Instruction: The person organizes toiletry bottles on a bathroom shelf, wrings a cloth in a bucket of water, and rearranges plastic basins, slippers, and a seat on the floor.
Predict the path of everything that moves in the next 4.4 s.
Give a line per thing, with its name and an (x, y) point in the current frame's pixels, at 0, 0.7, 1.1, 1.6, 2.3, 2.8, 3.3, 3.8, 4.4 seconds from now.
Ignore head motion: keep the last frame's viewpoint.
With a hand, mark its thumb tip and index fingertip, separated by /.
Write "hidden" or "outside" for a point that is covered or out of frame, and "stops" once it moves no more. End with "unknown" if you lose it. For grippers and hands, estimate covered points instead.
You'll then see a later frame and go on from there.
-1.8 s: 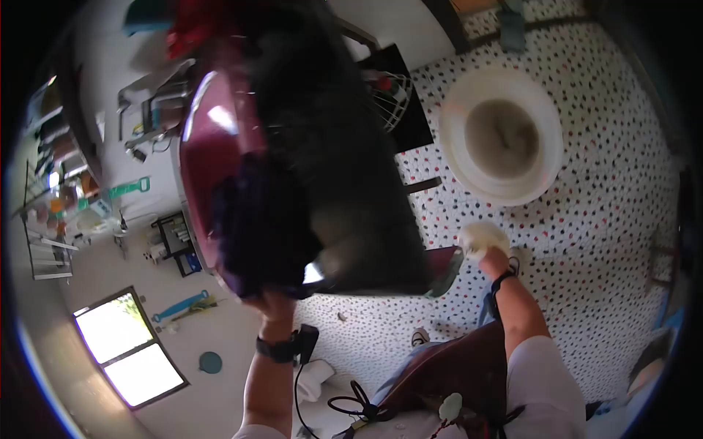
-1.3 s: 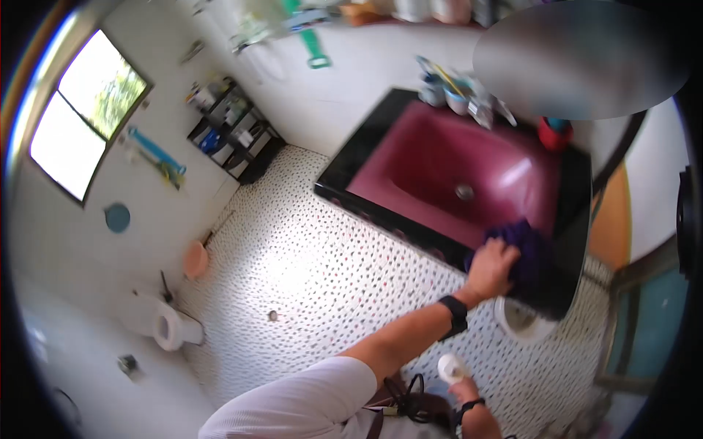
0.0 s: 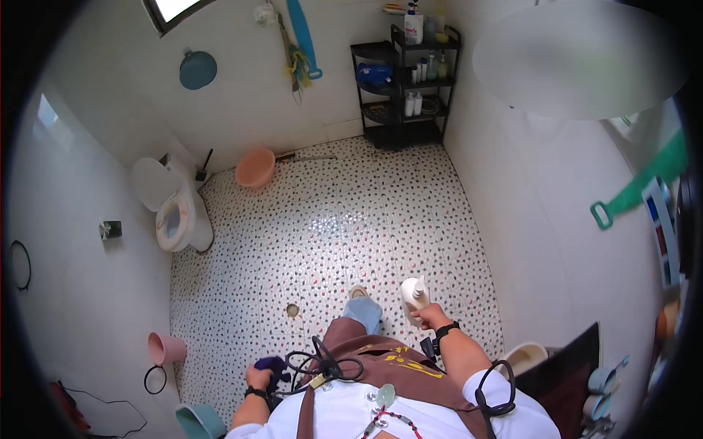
dark purple cloth: (272, 369) (286, 201) (324, 178) (324, 159) (328, 157) (326, 158) (312, 162) (304, 164) (316, 131)
large cream pump bottle with handle: (414, 299) (388, 146) (376, 106) (378, 105) (373, 104) (371, 105) (373, 109) (374, 104) (401, 123)
left hand: (270, 372)/(261, 367) (282, 213)/(274, 210) (322, 178)/(315, 179) (325, 157)/(318, 159) (328, 156)/(321, 159) (326, 156)/(320, 159) (308, 164)/(302, 164) (299, 166)/(295, 165) (308, 131)/(306, 129)
right hand: (411, 314)/(417, 313) (382, 144)/(385, 150) (372, 106)/(373, 111) (374, 99)/(372, 105) (368, 103)/(368, 107) (364, 111)/(367, 111) (364, 116)/(368, 115) (362, 110)/(366, 110) (390, 125)/(390, 128)

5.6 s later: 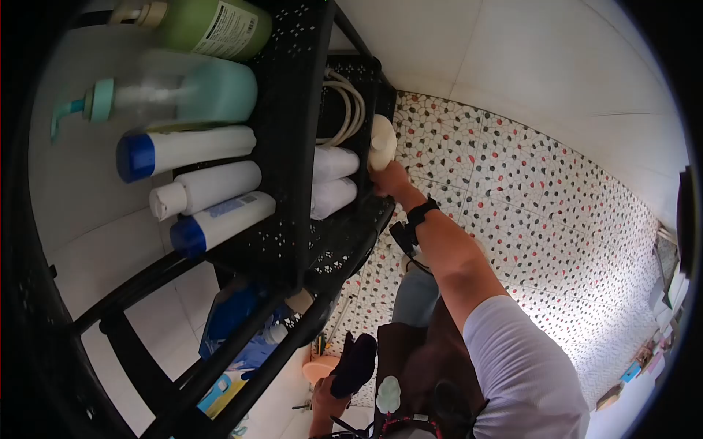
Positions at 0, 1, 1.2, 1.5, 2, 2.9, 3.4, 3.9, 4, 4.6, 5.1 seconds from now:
dark purple cloth: (355, 364) (364, 345) (371, 333) (372, 327) (369, 337) hidden hidden (341, 331) (353, 319) (470, 315) (579, 358)
large cream pump bottle with handle: (381, 143) (441, 171) (498, 204) hidden hidden hidden hidden hidden hidden hidden hidden
left hand: (350, 392)/(337, 377) (356, 390)/(340, 370) (358, 400)/(340, 378) (351, 433)/(333, 416) outside/(329, 433) (302, 436)/(290, 421) (294, 438)/(283, 426) outside outside unknown
right hand: (370, 176)/(376, 175) (447, 224)/(447, 217) (507, 273)/(507, 255) unknown

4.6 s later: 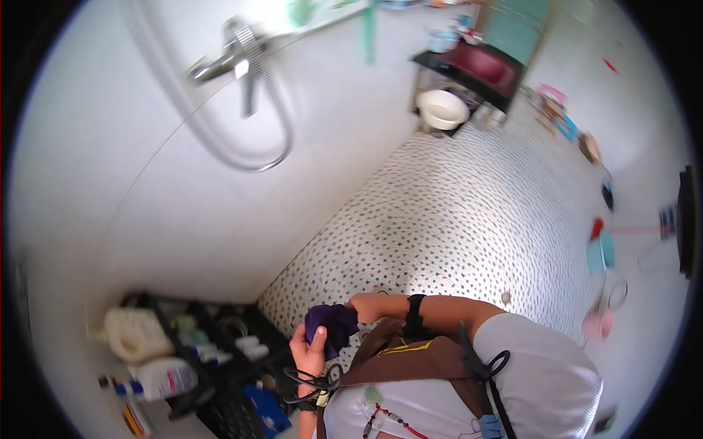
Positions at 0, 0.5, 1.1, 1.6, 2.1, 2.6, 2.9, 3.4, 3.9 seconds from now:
dark purple cloth: (332, 326) (427, 249) (515, 203) (533, 140) (526, 110) (536, 99) (521, 96) (483, 110) (483, 110)
left hand: (322, 327)/(320, 322) (470, 231)/(457, 236) (576, 153)/(574, 151) (546, 82)/(544, 84) (537, 80)/(536, 83) (541, 78)/(539, 81) (534, 69)/(533, 71) (527, 68)/(525, 69) (515, 90)/(514, 92)
right hand: (349, 320)/(348, 317) (502, 234)/(494, 224) (555, 179)/(551, 163) (567, 108)/(566, 97) (560, 73)/(557, 62) (550, 73)/(547, 66) (535, 65)/(531, 61) (514, 82)/(509, 81) (501, 92)/(494, 92)

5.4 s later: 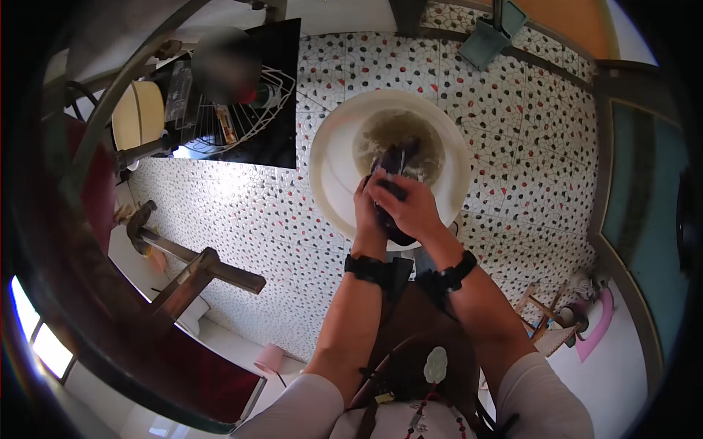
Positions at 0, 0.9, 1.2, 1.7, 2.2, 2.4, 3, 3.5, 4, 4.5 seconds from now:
dark purple cloth: (392, 198) (380, 169) (391, 163) (372, 170) (377, 227) (398, 244) (416, 205) (381, 240) (382, 212) (359, 263)
left hand: (377, 176)/(381, 173) (373, 214)/(364, 178) (338, 232)/(324, 210) (350, 250)/(339, 228) (311, 214)/(352, 214) (322, 226)/(357, 226) (349, 288)/(368, 260) (301, 356)/(354, 317) (389, 323)/(379, 289) (274, 376)/(333, 368)
right hand: (375, 195)/(383, 193) (380, 172)/(379, 169) (388, 135)/(406, 121) (367, 177)/(374, 176) (362, 303)/(331, 258) (383, 344)/(358, 305) (450, 245)/(410, 220) (322, 297)/(320, 250) (325, 259)/(336, 231) (426, 216)/(422, 160)

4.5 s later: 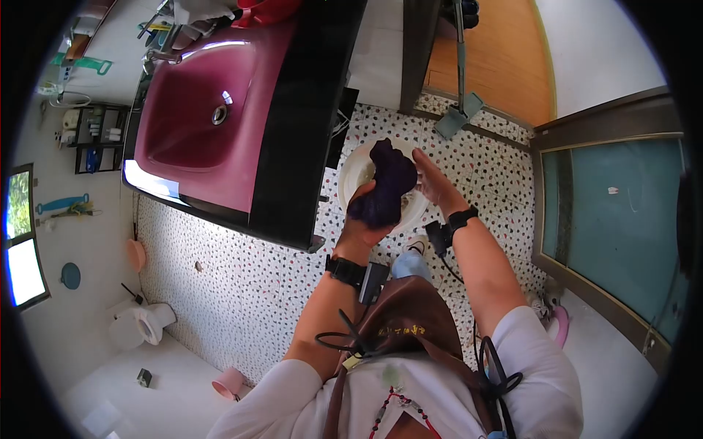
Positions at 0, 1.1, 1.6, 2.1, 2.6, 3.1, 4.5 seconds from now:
dark purple cloth: (384, 187) (385, 194) (396, 201) (374, 201) (389, 216) (390, 207) (322, 321)
left hand: (370, 181)/(391, 181) (401, 209)/(389, 200) (399, 215)/(384, 180) (351, 192)/(371, 187) (381, 203)/(391, 205) (402, 219)/(375, 196) (331, 347)/(321, 328)
right hand: (415, 151)/(411, 153) (369, 177)/(370, 165) (397, 150)/(386, 163) (423, 159)/(377, 155) (389, 174)/(380, 187) (374, 198)/(374, 196) (320, 302)/(316, 300)

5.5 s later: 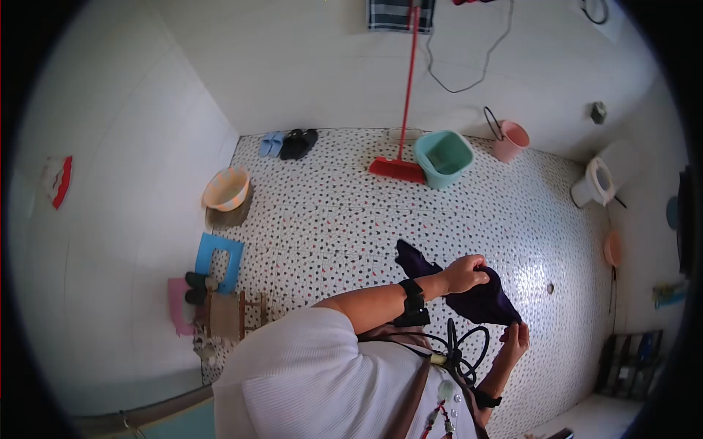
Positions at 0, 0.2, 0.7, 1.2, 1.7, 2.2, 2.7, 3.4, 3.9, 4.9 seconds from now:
dark purple cloth: (475, 294) (475, 266) (486, 209) (445, 154) (408, 192) (415, 162) (371, 149) (253, 210) (231, 206) (214, 194)
mint green plastic tub: (443, 158) (443, 158) (443, 158) (443, 158) (441, 160) (460, 164) (456, 163) (319, 128) (270, 139) (248, 134)
left hand: (484, 277)/(482, 273) (497, 244)/(488, 240) (495, 192)/(488, 194) (447, 156)/(440, 160) (411, 194)/(405, 199) (415, 164)/(409, 171) (368, 151)/(362, 159) (252, 211)/(253, 222) (226, 208)/(230, 218) (210, 195)/(210, 201)
right hand: (516, 322)/(512, 323) (503, 283)/(504, 276) (482, 222)/(478, 213) (488, 198)/(487, 202) (447, 176)/(445, 182) (474, 177)/(473, 180) (479, 167)/(482, 170) (338, 123)/(341, 127) (281, 129)/(285, 131) (255, 130)/(259, 131)

